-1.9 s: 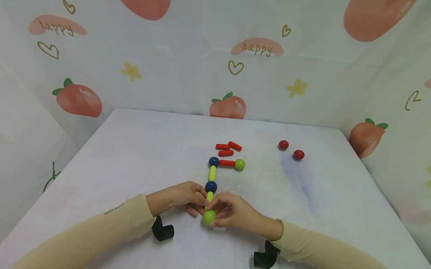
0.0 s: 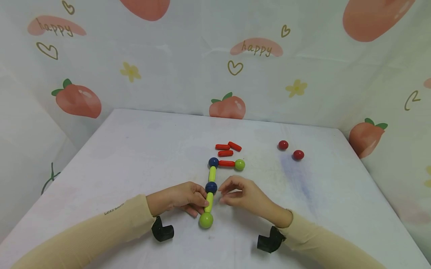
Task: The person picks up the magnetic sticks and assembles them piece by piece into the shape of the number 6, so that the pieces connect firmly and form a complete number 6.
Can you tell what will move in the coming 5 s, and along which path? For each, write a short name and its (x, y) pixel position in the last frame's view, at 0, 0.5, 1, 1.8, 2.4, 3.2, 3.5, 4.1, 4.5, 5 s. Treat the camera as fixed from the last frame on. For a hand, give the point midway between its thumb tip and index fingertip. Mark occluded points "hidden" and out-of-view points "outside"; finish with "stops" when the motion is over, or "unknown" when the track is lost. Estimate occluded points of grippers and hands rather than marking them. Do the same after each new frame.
left hand: (206, 204) (207, 204) (207, 204) (207, 204) (208, 203) (207, 203) (207, 203) (204, 197) (204, 182) (209, 185)
right hand: (218, 197) (230, 177) (240, 162) (235, 165) stops

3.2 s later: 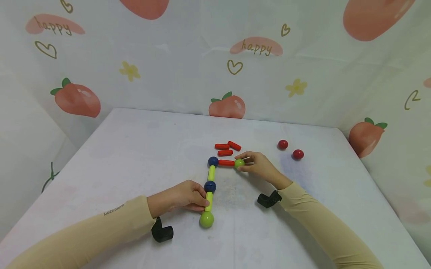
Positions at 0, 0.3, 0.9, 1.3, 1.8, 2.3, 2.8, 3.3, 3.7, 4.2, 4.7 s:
left hand: (207, 203) (206, 203) (204, 197) (204, 182) (208, 185) stops
right hand: (235, 165) (235, 165) (235, 165) (235, 165) (235, 165) (235, 165) (237, 153) (238, 136) (234, 145) stops

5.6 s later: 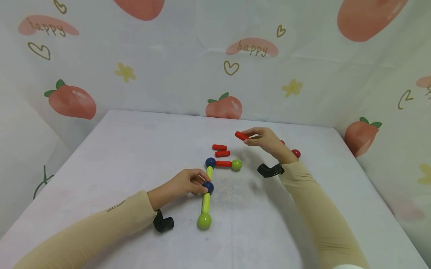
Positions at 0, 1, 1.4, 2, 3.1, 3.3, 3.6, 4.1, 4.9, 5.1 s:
red magnetic stick: (242, 137) (233, 160) (226, 176) (224, 186) (222, 188) stops
right hand: (241, 138) (231, 161) (226, 177) (223, 189) (220, 191) (220, 191) (220, 191) (220, 191) (224, 187) (231, 180)

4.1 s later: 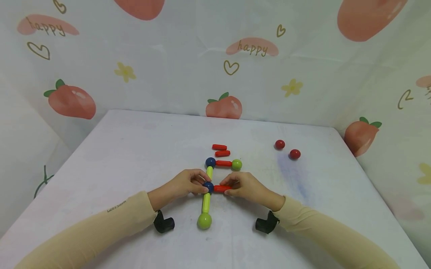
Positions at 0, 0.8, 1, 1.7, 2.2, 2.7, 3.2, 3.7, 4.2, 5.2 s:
red magnetic ball: (295, 154) (295, 154) (295, 154) (295, 154) (295, 154) (295, 154) (295, 154) (294, 154) (292, 154) (270, 159)
right hand: (220, 191) (224, 187) (231, 180) (277, 140) (297, 140) (292, 151) (291, 152) (290, 152) (288, 152) (266, 158)

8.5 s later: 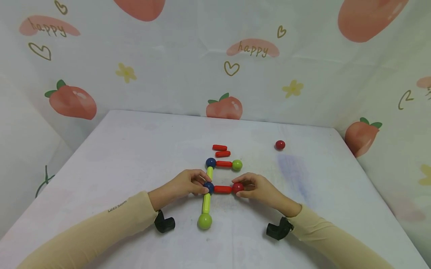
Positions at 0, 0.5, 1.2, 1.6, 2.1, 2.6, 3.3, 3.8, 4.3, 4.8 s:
right hand: (233, 189) (233, 190) (233, 190) (233, 189) (238, 177) (237, 152) (230, 136) (222, 149) (222, 155) (222, 155)

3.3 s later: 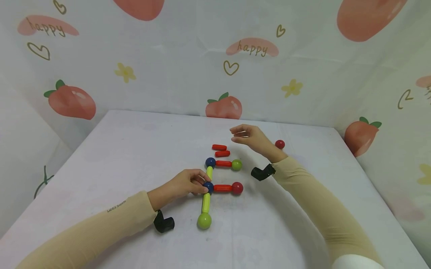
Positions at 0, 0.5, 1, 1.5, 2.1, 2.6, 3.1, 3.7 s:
red magnetic stick: (222, 154) (222, 154) (223, 154) (223, 153) (227, 145) (232, 139) (233, 156) (232, 189)
right hand: (229, 136) (222, 149) (221, 154) (222, 155) (227, 147) (233, 141) (235, 158) (233, 191)

